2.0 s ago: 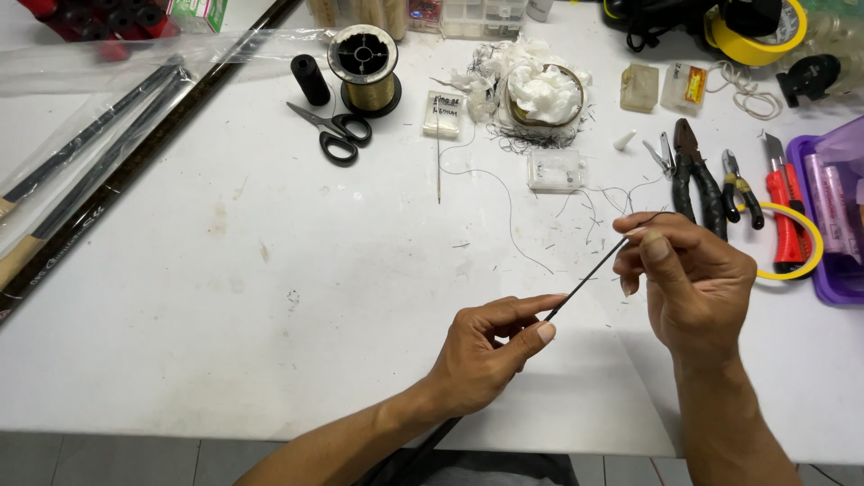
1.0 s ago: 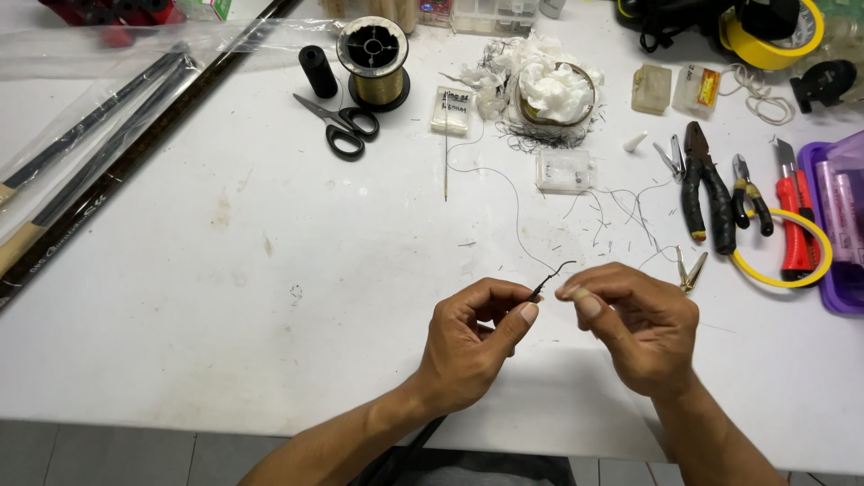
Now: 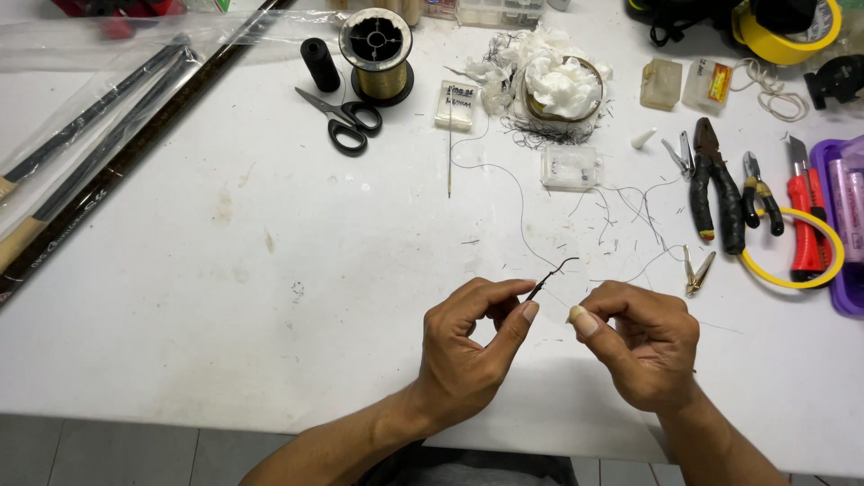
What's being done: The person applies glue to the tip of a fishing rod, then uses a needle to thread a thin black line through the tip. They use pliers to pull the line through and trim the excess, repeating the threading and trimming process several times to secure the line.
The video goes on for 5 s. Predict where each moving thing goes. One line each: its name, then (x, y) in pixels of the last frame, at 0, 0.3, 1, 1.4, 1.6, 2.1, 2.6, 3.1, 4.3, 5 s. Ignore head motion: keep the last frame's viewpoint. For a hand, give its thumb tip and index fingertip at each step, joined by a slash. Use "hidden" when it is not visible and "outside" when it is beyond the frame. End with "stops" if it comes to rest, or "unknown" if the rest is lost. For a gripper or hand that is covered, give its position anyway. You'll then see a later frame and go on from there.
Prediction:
thin black thread: (564, 305) (563, 306) (560, 307) (560, 306) (560, 305) (563, 300) (567, 297) (555, 296) stops
right hand: (580, 315)/(582, 328) (577, 314)/(579, 329) (573, 311)/(577, 329) (574, 310)/(575, 327) (573, 310)/(576, 328) (577, 307)/(577, 322) (582, 303)/(585, 319) (566, 308)/(563, 313) (573, 324)/(571, 300) (571, 314)/(560, 300)

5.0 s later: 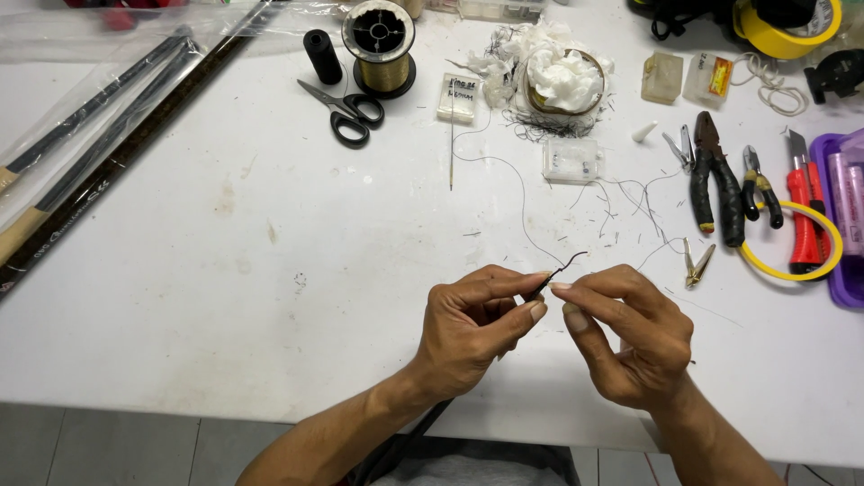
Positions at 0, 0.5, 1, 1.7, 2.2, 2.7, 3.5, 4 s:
right hand: (574, 302)/(562, 288) (585, 299)/(576, 284) (573, 302)/(562, 286) (576, 300)/(564, 287) (574, 299)/(561, 285) (573, 300)/(562, 284) (584, 296)/(575, 283) (548, 202)/(545, 191)

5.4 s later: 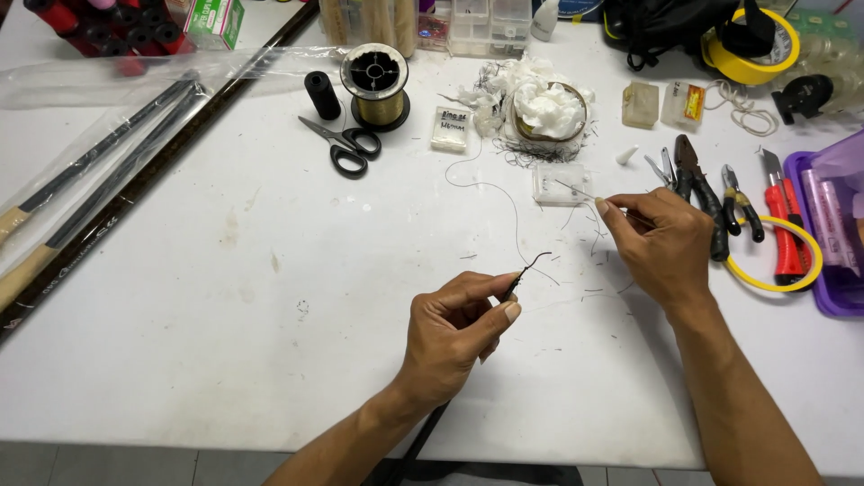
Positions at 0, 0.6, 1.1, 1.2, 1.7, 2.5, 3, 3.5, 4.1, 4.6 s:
long metal needle: (583, 193) (576, 194) (608, 224) (617, 269) (565, 318) (581, 318) (605, 186) (457, 167) (449, 173) (449, 173)
left hand: (512, 309)/(518, 278) (512, 309)/(515, 277) (512, 311)/(515, 279) (513, 313)/(517, 280) (517, 318)/(523, 285) (515, 316)/(521, 284) (515, 317)/(521, 282) (510, 316)/(517, 279) (511, 314)/(518, 276) (516, 313)/(507, 257)
right hand: (603, 202)/(608, 202) (595, 201)/(598, 204) (634, 235)/(640, 238) (651, 284)/(660, 288) (602, 334)/(613, 330) (617, 332)/(626, 331) (627, 218)/(627, 228) (454, 174)/(468, 186) (508, 164)/(534, 195) (681, 278)/(705, 278)

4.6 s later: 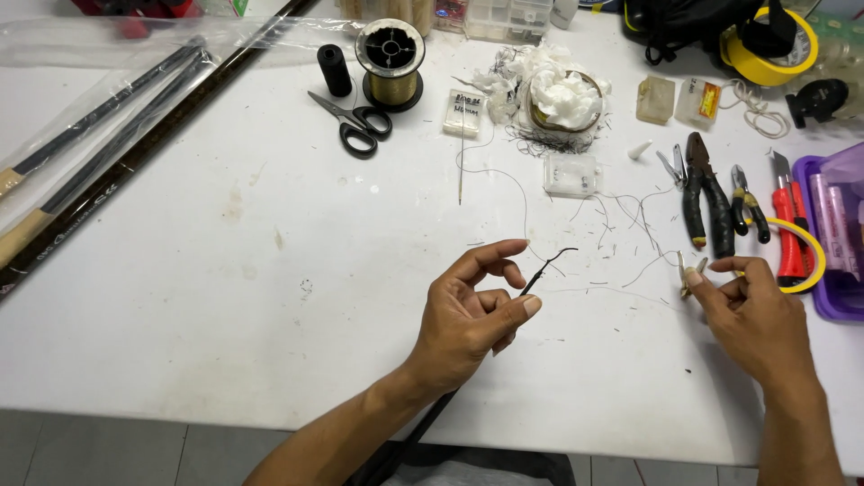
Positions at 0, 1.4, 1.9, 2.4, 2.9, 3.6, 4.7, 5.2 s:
black fishing rod with wooden handle: (524, 292) (468, 376) (367, 331) (345, 255) (342, 250) stops
gold nail clipper: (690, 275) (722, 270) (702, 260) (670, 226) (649, 230) (637, 235) (634, 245) (635, 249)
thin black thread: (614, 290) (642, 297) hidden hidden hidden hidden hidden hidden
left hand: (533, 303)/(524, 246) (560, 304)/(547, 313) (561, 315)/(552, 314) (566, 259)/(570, 256) (557, 252)/(558, 256) (555, 248)/(540, 260) (555, 247)/(551, 255) (556, 248)/(552, 256)
right hand: (691, 276)/(713, 277) (717, 257)/(713, 269) (691, 268)/(714, 218) (666, 273)/(690, 217) (646, 277)/(678, 228) (636, 284)/(668, 235) (634, 291)/(669, 242) (633, 294)/(669, 247)

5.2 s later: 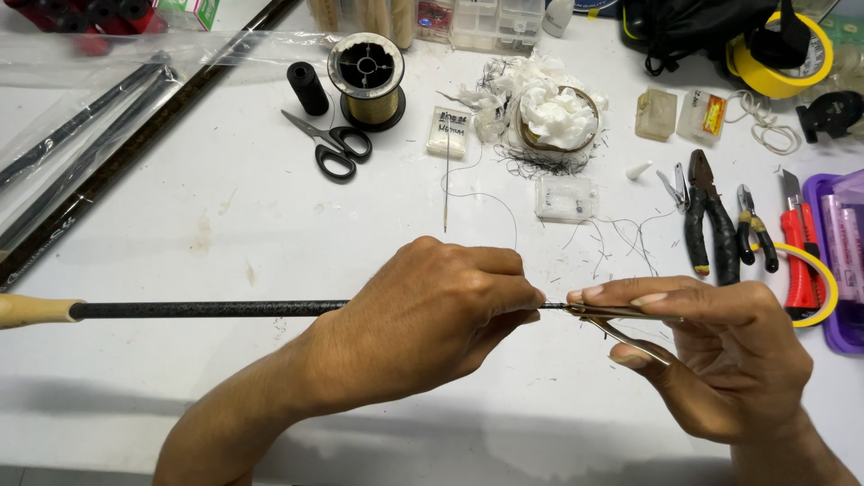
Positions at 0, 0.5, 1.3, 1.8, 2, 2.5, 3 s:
black fishing rod with wooden handle: (286, 309) (291, 307) (466, 295) (559, 341) (551, 345) (530, 338) (525, 336)
gold nail clipper: (620, 316) (625, 302) (659, 252) stops
thin black thread: hidden hidden (618, 347) (618, 347) (609, 347) (590, 345) (596, 344)
left hand: (533, 309)/(528, 315) (534, 304)/(534, 309) (475, 311)/(472, 309) (568, 361)/(564, 360) (555, 359)/(555, 368) (533, 356)/(526, 351) (523, 352)/(527, 344)
right hand: (619, 359)/(659, 312) (624, 344)/(673, 299) (657, 247)/(668, 253) (668, 355)/(586, 264) (658, 367)/(553, 291) (609, 357)/(606, 356) (614, 352)/(616, 355)

